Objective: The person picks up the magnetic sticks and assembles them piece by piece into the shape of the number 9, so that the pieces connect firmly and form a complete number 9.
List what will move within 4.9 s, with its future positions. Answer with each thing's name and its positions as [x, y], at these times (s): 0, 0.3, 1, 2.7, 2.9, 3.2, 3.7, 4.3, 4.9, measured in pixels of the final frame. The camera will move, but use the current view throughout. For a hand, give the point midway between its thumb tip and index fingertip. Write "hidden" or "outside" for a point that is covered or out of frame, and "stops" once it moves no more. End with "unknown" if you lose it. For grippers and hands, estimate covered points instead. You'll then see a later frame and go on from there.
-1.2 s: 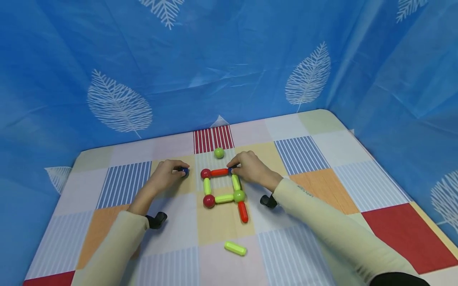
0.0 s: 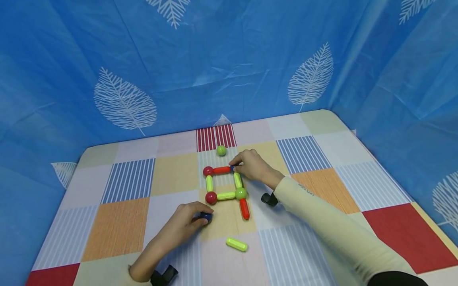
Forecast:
blue magnetic ball: [206, 217] [219, 222] [242, 229] [248, 227] stops
left hand: [212, 218] [226, 223] [248, 231] [254, 230] [254, 230] [255, 230] [254, 230] [254, 229] [246, 228]

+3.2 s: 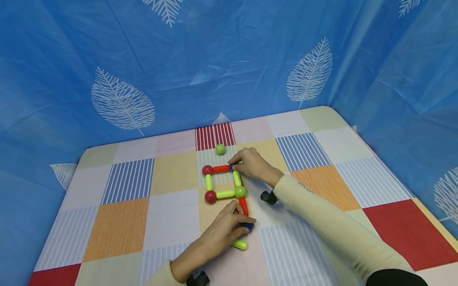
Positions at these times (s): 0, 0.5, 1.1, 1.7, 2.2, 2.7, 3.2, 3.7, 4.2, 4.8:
lime green magnetic stick: [238, 244] [238, 244] [238, 244] [238, 244] [238, 244] [236, 244] [226, 233] [228, 228] stops
left hand: [254, 228] [254, 228] [254, 227] [245, 227] [240, 248] [241, 249] [231, 237] [233, 230] stops

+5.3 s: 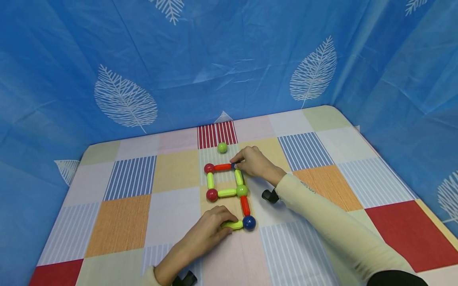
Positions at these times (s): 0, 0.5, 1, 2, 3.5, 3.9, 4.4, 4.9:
green magnetic ball: [223, 148] [223, 148] [223, 148] [223, 148] [194, 168] [191, 187] [196, 210] [204, 221]
left hand: [236, 228] [236, 228] [236, 222] [226, 144] [196, 165] [192, 186] [197, 210] [206, 222]

